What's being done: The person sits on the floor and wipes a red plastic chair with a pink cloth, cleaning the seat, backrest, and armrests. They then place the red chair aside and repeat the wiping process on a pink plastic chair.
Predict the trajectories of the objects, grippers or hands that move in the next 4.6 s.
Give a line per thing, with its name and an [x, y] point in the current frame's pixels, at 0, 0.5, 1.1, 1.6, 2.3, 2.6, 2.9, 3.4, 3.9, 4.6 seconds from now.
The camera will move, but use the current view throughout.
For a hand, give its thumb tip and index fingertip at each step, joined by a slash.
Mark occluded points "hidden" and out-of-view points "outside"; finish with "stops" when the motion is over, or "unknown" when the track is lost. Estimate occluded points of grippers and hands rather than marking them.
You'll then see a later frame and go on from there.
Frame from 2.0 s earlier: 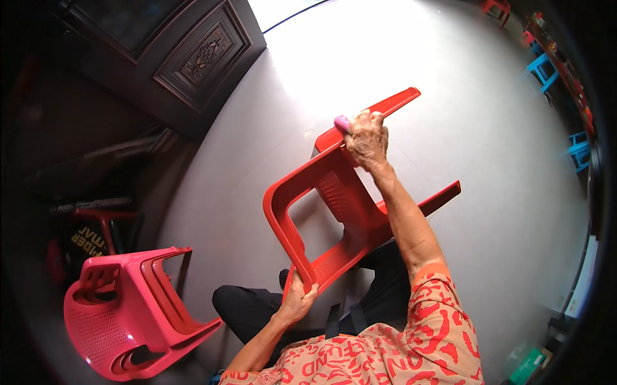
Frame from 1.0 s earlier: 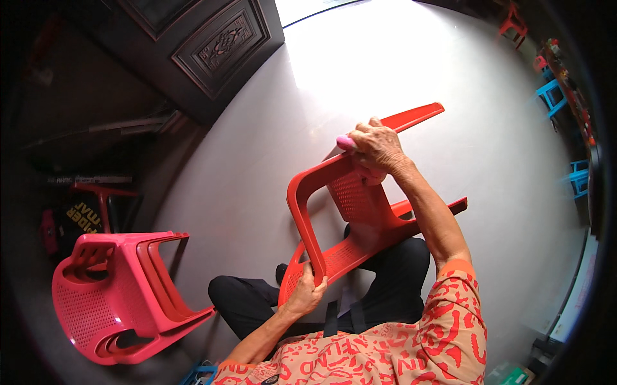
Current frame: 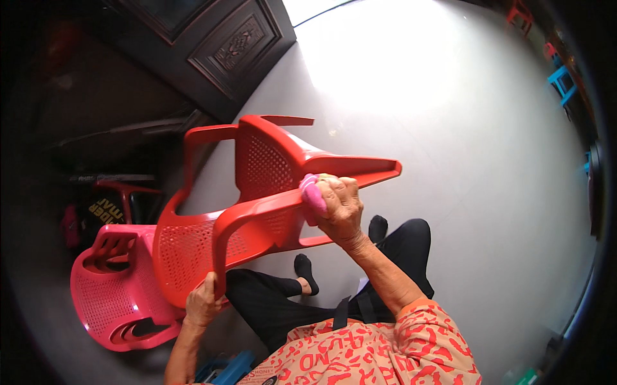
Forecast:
red plastic armchair: [253, 212] [233, 208] [241, 205] [246, 199] [241, 198] [234, 199] [231, 201] [235, 203] [230, 203] [234, 207]
pink cloth: [312, 193] [317, 223] [358, 220] [317, 185] [299, 143] [315, 182] [307, 198] [288, 142] [294, 211] [251, 169]
left hand: [220, 291]/[214, 275] [205, 282]/[206, 272] [252, 291]/[248, 264] [289, 278]/[281, 272] [288, 281]/[282, 274] [290, 276]/[281, 270] [292, 276]/[280, 273] [289, 287]/[282, 277] [289, 282]/[283, 272] [296, 290]/[289, 274]
right hand: [318, 195]/[319, 184] [320, 230]/[320, 215] [353, 219]/[361, 204] [316, 200]/[314, 185] [298, 157]/[290, 147] [309, 209]/[300, 195] [308, 219]/[299, 212] [282, 156]/[273, 145] [295, 233]/[284, 224] [252, 180]/[245, 169]

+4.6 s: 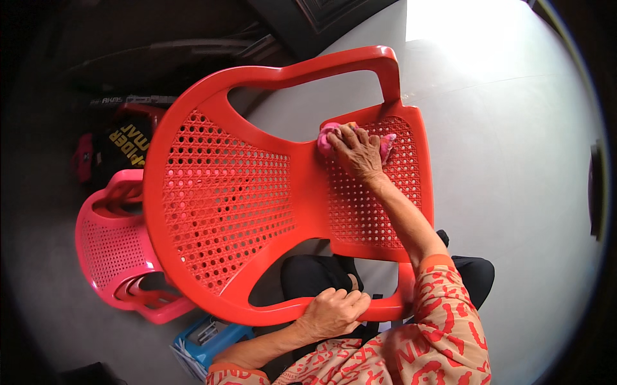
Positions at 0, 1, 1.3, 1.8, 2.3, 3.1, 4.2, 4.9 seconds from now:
red plastic armchair: [310, 191] [310, 198] [315, 205] [313, 212] [314, 221] [299, 232] [306, 235] [301, 239]
pink cloth: [339, 138] [353, 236] [393, 219] [411, 256] [379, 302] [379, 291] [387, 300] [353, 299]
left hand: [359, 315]/[360, 301] [358, 303]/[357, 294] [359, 301]/[357, 294] [362, 292]/[354, 284] [365, 293]/[349, 286] [348, 311]/[341, 298] [255, 273]/[268, 287] [257, 275]/[270, 288]
right hand: [336, 151]/[332, 135] [355, 254]/[346, 243] [393, 236]/[386, 224] [421, 262]/[412, 251] [367, 316]/[376, 309] [379, 301]/[377, 295] [391, 307]/[390, 303] [367, 305]/[357, 301]

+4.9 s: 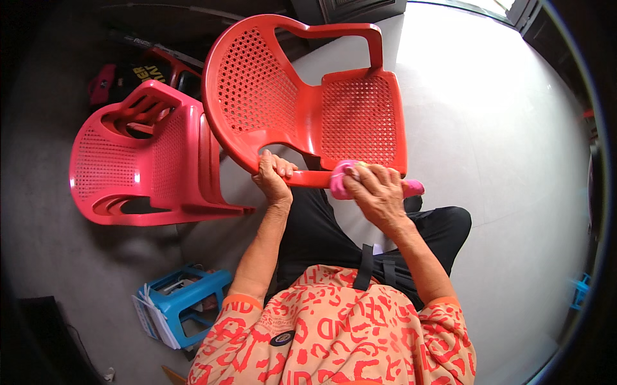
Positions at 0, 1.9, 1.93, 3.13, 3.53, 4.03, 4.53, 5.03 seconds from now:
red plastic armchair: [308, 117] [299, 114] [297, 114] [296, 103] [297, 101] [298, 106] [294, 93] [285, 98]
pink cloth: [345, 180] [261, 172] [256, 171] [211, 111] [206, 103] [207, 117] [202, 86] [244, 26]
left hand: [264, 150]/[272, 167] [216, 147]/[246, 132] [218, 147]/[250, 136] [257, 151]/[249, 135] [271, 164]/[251, 147] [267, 166]/[253, 150] [269, 162]/[251, 146] [274, 165]/[259, 148]
right hand: [357, 192]/[349, 179] [274, 190]/[260, 164] [271, 187]/[257, 160] [223, 124]/[213, 101] [217, 111]/[210, 91] [223, 131]/[207, 110] [213, 95]/[205, 76] [242, 27]/[250, 23]

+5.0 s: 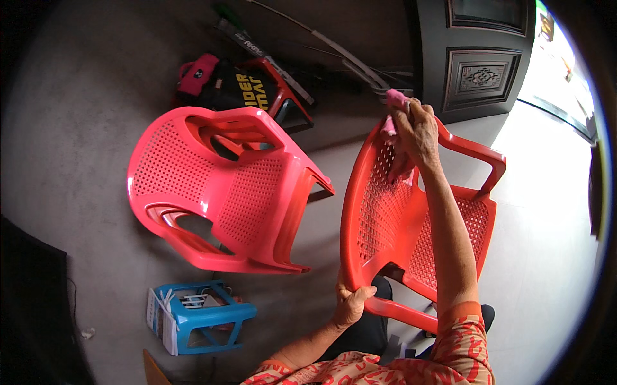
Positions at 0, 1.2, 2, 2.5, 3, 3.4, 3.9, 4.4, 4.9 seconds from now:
red plastic armchair: [410, 221] [424, 222] [422, 227] [424, 221] [423, 225] [424, 221] [423, 222] [422, 224] [427, 218]
pink cloth: [393, 108] [407, 124] [368, 194] [401, 172] [365, 210] [392, 195] [388, 206] [355, 221] [345, 207]
left hand: [371, 286]/[363, 262] [350, 291]/[346, 274] [349, 282]/[334, 251] [346, 287]/[345, 272] [354, 284]/[334, 245] [347, 288]/[337, 260] [350, 284]/[346, 267] [361, 287]/[345, 249] [350, 248]/[351, 210]
right hand: [393, 111]/[400, 105] [405, 135]/[418, 117] [367, 210]/[378, 182] [394, 179]/[411, 165] [362, 227]/[376, 199] [387, 202]/[402, 189] [385, 215]/[395, 199] [359, 243]/[358, 215] [359, 230]/[345, 205]

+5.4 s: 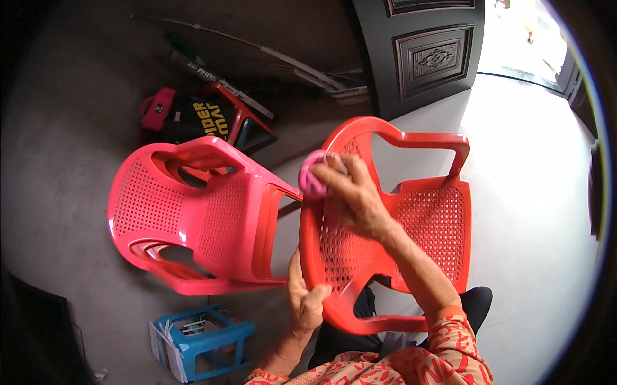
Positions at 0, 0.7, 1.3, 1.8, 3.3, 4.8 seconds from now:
red plastic armchair: [384, 241] [388, 230] [393, 217] [393, 231] [409, 244] [402, 227]
pink cloth: [316, 175] [346, 132] [301, 187] [355, 128] [432, 143] [389, 140]
left hand: [325, 288]/[305, 241] [324, 313]/[301, 261] [321, 307]/[293, 264] [318, 308]/[294, 266] [312, 273]/[291, 231] [327, 175]/[326, 148]
right hand: [333, 204]/[314, 175] [356, 152]/[349, 123] [321, 201]/[299, 177] [362, 141]/[357, 118] [432, 154]/[433, 139] [392, 152]/[392, 136]

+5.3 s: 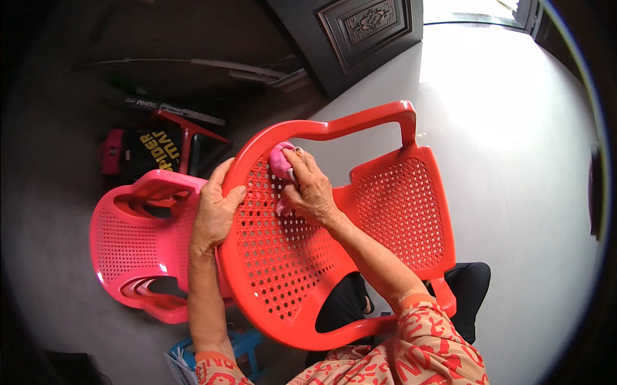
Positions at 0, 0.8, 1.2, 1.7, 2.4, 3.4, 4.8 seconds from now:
red plastic armchair: [347, 219] [348, 233] [344, 225] [346, 235] [343, 236] [347, 227] [355, 229]
pink cloth: [283, 164] [317, 189] [265, 179] [326, 195] [250, 228] [314, 236] [381, 242]
left hand: [245, 188]/[239, 160] [244, 186]/[239, 160] [244, 186]/[239, 159] [245, 182]/[242, 158] [243, 181]/[241, 161] [238, 184]/[237, 165] [232, 185]/[231, 164]
right hand: [291, 183]/[288, 149] [319, 196]/[319, 171] [274, 205]/[270, 167] [323, 201]/[329, 186] [265, 248]/[251, 217] [313, 253]/[318, 228] [391, 249]/[380, 244]

